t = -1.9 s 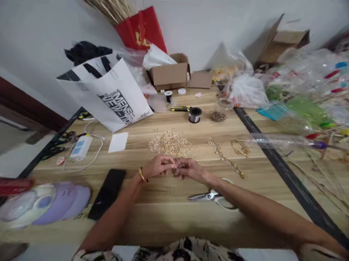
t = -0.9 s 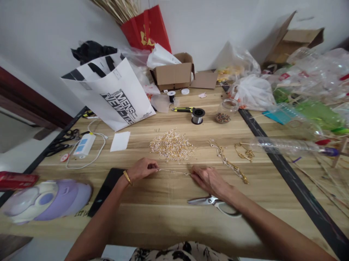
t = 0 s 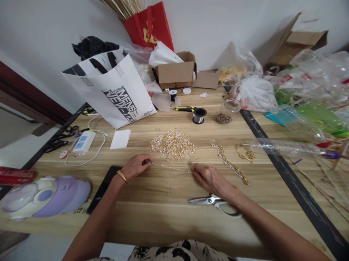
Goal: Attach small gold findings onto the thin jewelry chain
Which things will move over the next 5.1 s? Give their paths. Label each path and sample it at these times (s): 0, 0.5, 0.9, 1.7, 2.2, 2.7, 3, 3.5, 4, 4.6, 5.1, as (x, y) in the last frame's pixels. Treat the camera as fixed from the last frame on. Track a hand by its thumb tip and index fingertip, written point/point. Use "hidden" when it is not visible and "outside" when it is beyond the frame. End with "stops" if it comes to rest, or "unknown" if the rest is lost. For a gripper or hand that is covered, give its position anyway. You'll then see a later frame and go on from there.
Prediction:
thin beaded jewelry chain: (171, 168) (170, 168) (169, 167) (165, 168) (165, 168) (163, 167) (163, 166) (162, 166) (161, 165) stops
left hand: (151, 164)/(151, 164) (147, 162)/(147, 163) (144, 161)/(145, 162) (138, 161)/(139, 162) (140, 159)/(141, 157) (186, 174)/(195, 164) (189, 174)/(191, 171) (188, 173)/(188, 175) (188, 170)/(188, 171) (189, 167)/(187, 170) (189, 165)/(187, 168)
right hand: (196, 173)/(195, 174) (197, 173)/(198, 175) (199, 174)/(197, 175) (193, 175)/(189, 177) (192, 174)/(189, 176) (193, 173)/(190, 173) (193, 172)/(189, 174) (192, 172)/(189, 174) (199, 163)/(193, 161) (195, 159)/(194, 161) (195, 161)/(191, 162)

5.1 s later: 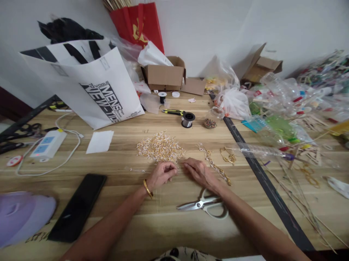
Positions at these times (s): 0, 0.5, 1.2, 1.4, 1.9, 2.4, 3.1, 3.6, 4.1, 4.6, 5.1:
right hand: (185, 165)/(180, 167) (184, 169)/(180, 160) (188, 169)/(181, 156) (188, 169)/(180, 156) (187, 175)/(182, 163) (181, 176)/(178, 177) (181, 175)/(181, 178) stops

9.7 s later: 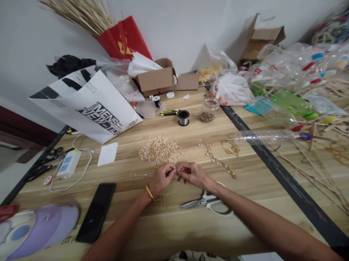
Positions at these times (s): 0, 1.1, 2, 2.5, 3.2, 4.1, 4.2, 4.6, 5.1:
left hand: (176, 171)/(176, 173) (171, 163)/(172, 165) (171, 160)/(172, 161) (173, 162)/(172, 160) (173, 162)/(174, 161) (176, 167)/(176, 165) stops
right hand: (177, 174)/(178, 176) (178, 175)/(179, 176) (179, 176)/(179, 176) (178, 174)/(179, 175) (177, 172)/(180, 173) (181, 168)/(182, 170) stops

